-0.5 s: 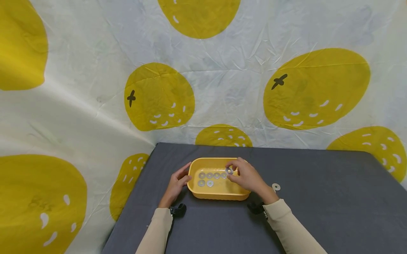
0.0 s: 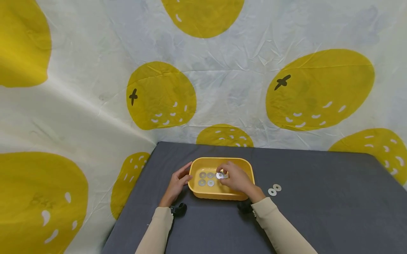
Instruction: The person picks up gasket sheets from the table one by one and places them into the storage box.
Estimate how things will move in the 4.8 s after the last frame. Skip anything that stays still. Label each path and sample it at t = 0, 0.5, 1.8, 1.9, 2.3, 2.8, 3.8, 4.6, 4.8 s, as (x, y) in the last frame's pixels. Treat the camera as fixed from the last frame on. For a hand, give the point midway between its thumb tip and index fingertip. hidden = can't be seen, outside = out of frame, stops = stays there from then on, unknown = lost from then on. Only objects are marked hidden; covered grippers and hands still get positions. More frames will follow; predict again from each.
round silver metal gasket: (220, 176) (219, 180) (219, 184) stops
right hand: (222, 178) (221, 183) (223, 174) (226, 170) (260, 165) (279, 181) (282, 190) stops

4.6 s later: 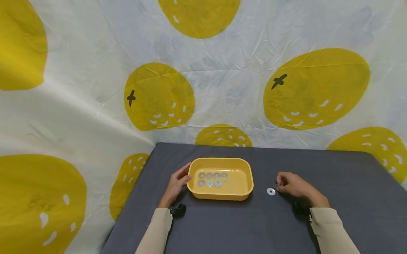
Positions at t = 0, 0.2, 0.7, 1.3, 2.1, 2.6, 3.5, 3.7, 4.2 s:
round silver metal gasket: (277, 187) (278, 185) (279, 178) (278, 175) (269, 172) (261, 171) (217, 176) (211, 179) (204, 183)
right hand: (283, 189) (283, 187) (280, 179) (280, 178) (272, 173) (263, 173) (218, 179) (213, 182) (205, 185)

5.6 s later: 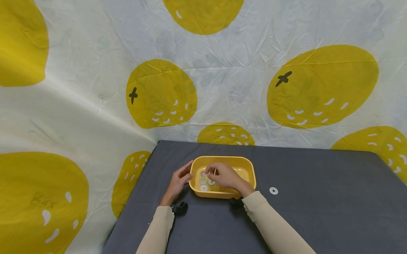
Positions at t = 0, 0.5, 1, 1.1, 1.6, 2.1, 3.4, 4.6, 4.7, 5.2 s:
round silver metal gasket: (273, 190) (273, 190) (273, 190) (273, 190) (274, 190) (276, 189) (273, 172) (263, 169) (262, 168) (251, 168)
right hand: (211, 176) (252, 168) (275, 185) (275, 187) (277, 192) (278, 193) (277, 172) (265, 171) (264, 170) (254, 169)

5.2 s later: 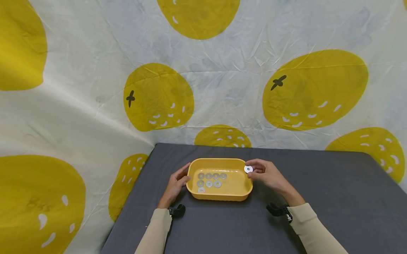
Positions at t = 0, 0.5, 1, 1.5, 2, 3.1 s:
round silver metal gasket: (248, 169) (234, 171) (220, 177) (215, 181) (212, 186) (213, 191)
right hand: (251, 171) (236, 174) (223, 181) (217, 184) (214, 189) (225, 173)

